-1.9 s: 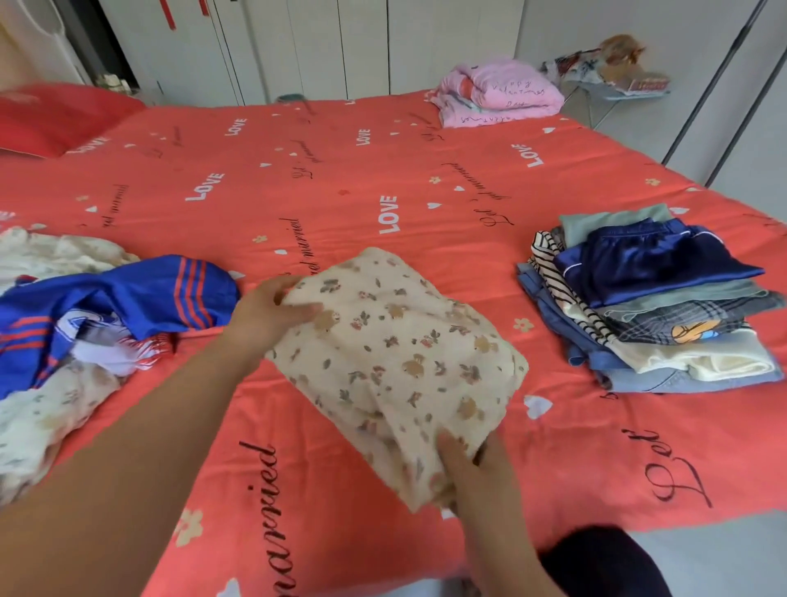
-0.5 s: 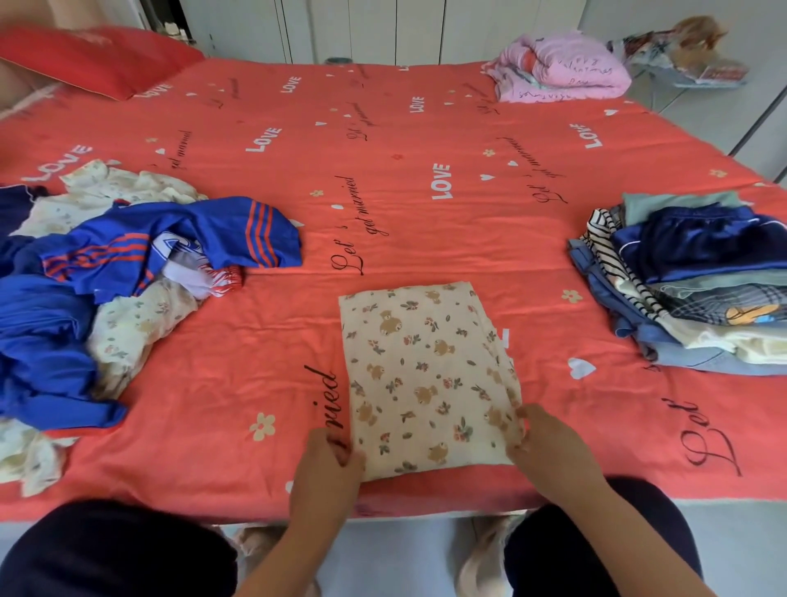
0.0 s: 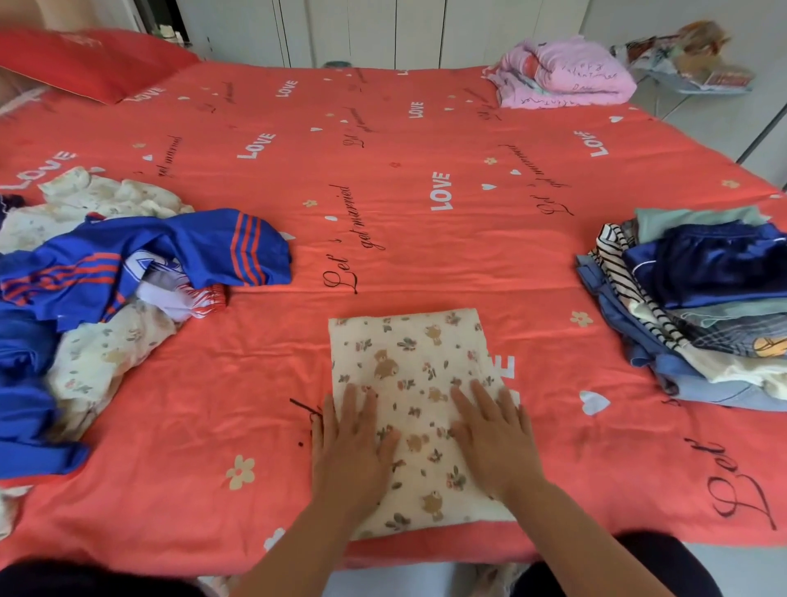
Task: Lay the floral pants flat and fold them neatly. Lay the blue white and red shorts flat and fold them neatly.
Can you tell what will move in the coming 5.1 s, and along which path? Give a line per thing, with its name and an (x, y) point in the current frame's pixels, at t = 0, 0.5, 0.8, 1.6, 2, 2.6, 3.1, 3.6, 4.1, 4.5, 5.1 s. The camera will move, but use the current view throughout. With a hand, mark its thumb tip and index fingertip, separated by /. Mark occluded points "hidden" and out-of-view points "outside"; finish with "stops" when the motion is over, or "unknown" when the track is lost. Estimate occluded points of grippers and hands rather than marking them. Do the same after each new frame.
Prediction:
cream floral pants: (418, 418) (417, 420) (433, 384) (456, 236) (470, 233) stops
blue, white and red shorts: (154, 262) (154, 262) (154, 262) (154, 262) (154, 262) (154, 262) (154, 262) (181, 248) (401, 398) (406, 401) (419, 396)
left hand: (398, 428)/(369, 376) (387, 414)/(363, 370) (402, 345)/(374, 300) (437, 215)/(414, 197) (446, 234)/(438, 214) (366, 298)/(365, 292) (140, 261)/(102, 213) (169, 227)/(158, 227) (355, 406)/(351, 389) (372, 419)/(377, 419) (338, 346)/(330, 336)
right hand: (454, 417)/(452, 375) (452, 408)/(453, 364) (482, 349)/(474, 306) (482, 220)/(492, 200) (456, 230)/(460, 216) (434, 277)/(435, 265) (206, 269)/(200, 216) (205, 214)/(196, 216) (496, 417)/(462, 398) (462, 439)/(433, 411) (364, 285)/(356, 279)

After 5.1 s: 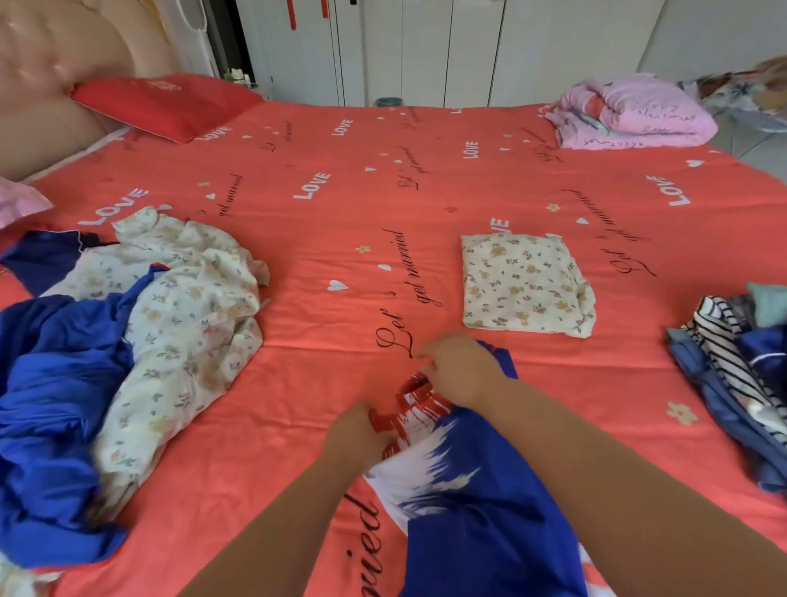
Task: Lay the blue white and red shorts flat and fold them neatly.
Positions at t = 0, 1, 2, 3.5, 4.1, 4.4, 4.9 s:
blue, white and red shorts: (480, 492) (434, 387) (423, 458) (426, 337) (461, 330) (418, 350) (435, 352)
left hand: (391, 426)/(382, 411) outside outside/(45, 9) outside outside outside (217, 42)/(195, 5)
right hand: (424, 358)/(414, 348) (679, 214)/(733, 267) outside outside outside outside (690, 45)/(738, 6)

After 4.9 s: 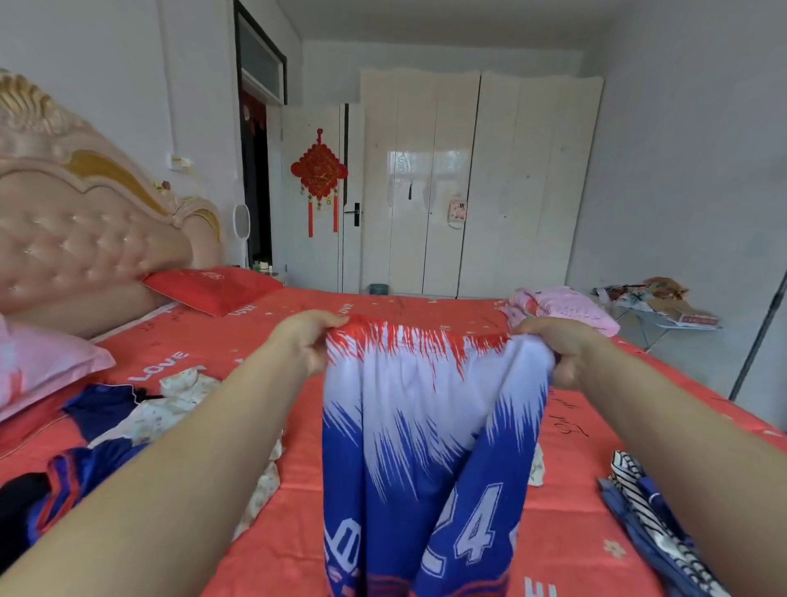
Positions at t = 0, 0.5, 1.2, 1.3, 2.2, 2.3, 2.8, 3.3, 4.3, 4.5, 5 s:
blue, white and red shorts: (428, 455) (415, 466) (435, 459) (443, 467) (518, 459) (512, 478) outside outside (497, 489) (493, 432) (487, 455)
left hand: (349, 330)/(351, 327) (439, 325)/(407, 281) (403, 339)/(422, 295) (429, 369)/(441, 327) (419, 362)/(418, 362) (387, 391)/(388, 393) (294, 543)/(290, 538) (513, 566)/(493, 546) (465, 447)/(449, 417) (466, 401)/(451, 376) (479, 454)/(464, 429)
right hand: (509, 340)/(514, 336) (443, 324)/(417, 302) (451, 350)/(451, 313) (447, 349)/(453, 311) (567, 400)/(578, 409) (535, 399)/(540, 408) outside/(452, 591) outside (543, 458)/(534, 432) (533, 405)/(528, 384) (495, 447)/(494, 438)

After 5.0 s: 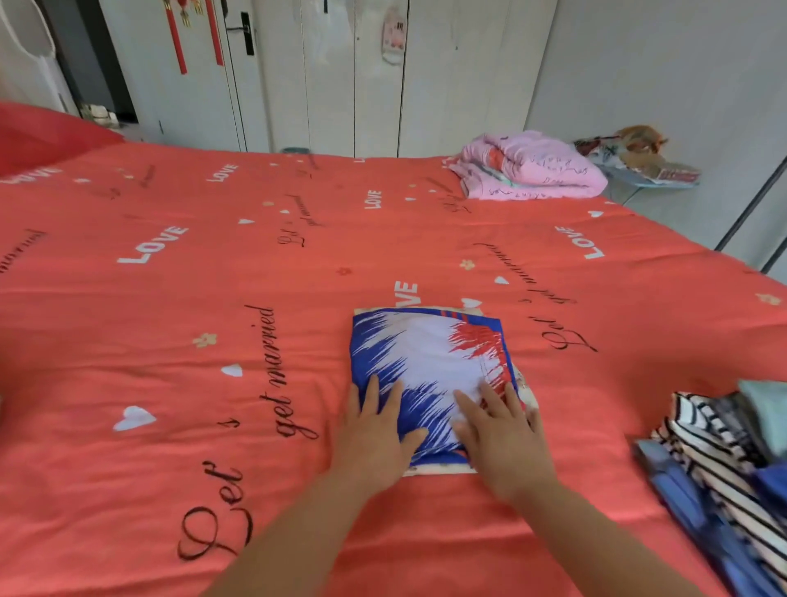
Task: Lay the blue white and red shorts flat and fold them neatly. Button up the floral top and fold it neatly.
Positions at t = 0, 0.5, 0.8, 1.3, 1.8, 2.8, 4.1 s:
blue, white and red shorts: (433, 382) (438, 362) stops
left hand: (421, 419)/(394, 370) (319, 480)/(319, 445) outside unknown
right hand: (455, 419)/(450, 382) (433, 509)/(424, 469) outside outside unknown

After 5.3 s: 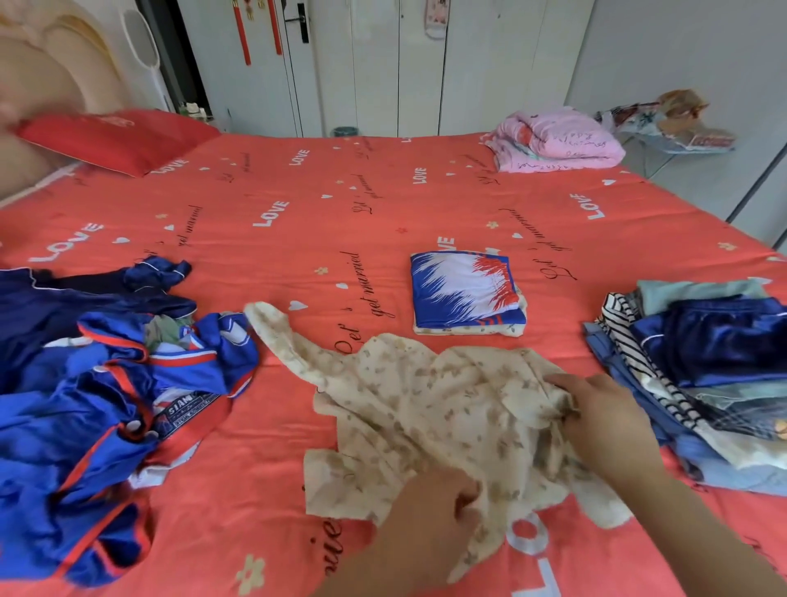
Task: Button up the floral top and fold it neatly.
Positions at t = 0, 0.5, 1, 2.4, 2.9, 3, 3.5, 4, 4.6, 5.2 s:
cream floral button-up top: (449, 425) (462, 449) (458, 447) (347, 538) (316, 548) (312, 547) (338, 526) (316, 467) (376, 424) (351, 414)
left hand: (472, 487)/(472, 485) (357, 409)/(352, 369) (352, 436)/(360, 443) (335, 457)/(312, 430) (242, 432)/(245, 425) (272, 448)/(258, 437) (283, 442)/(289, 442) (209, 340)/(222, 347) (404, 215)/(389, 191) (317, 190)/(341, 204)
right hand: (572, 422)/(547, 380) (433, 402)/(441, 374) (424, 429)/(401, 428) (420, 491)/(439, 433) (342, 481)/(335, 467) (347, 492)/(349, 452) (391, 400)/(375, 374) (385, 306)/(394, 314) (394, 213)/(401, 225) (399, 268)/(406, 269)

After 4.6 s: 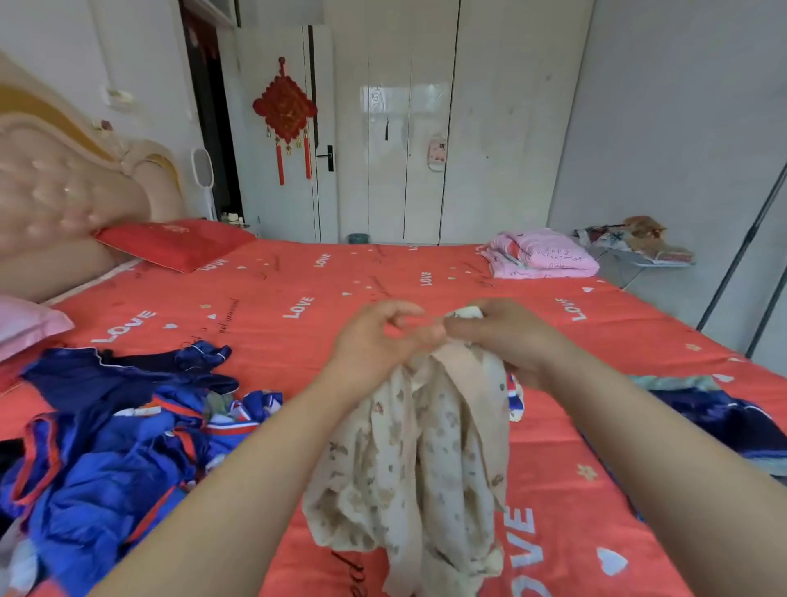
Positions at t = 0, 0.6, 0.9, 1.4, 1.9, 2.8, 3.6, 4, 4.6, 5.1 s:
cream floral button-up top: (418, 462) (401, 459) (392, 359) (383, 418) (445, 442) (469, 414) (514, 334) (449, 371) (432, 460) (437, 496)
left hand: (439, 327)/(430, 314) (391, 312)/(404, 320) (363, 177)/(374, 184) (367, 231)/(383, 241) (390, 249)/(399, 254) (338, 118)/(309, 174) outside/(301, 38) (392, 245)/(358, 258) (385, 373)/(382, 361) (416, 471)/(416, 465)
right hand: (433, 325)/(436, 332) (433, 357)/(438, 358) (484, 236)/(515, 224) (477, 281)/(493, 298) (491, 270)/(498, 280) (650, 111)/(650, 151) outside/(753, 14) (528, 244)/(541, 257) (470, 374)/(476, 367) (470, 495)/(463, 481)

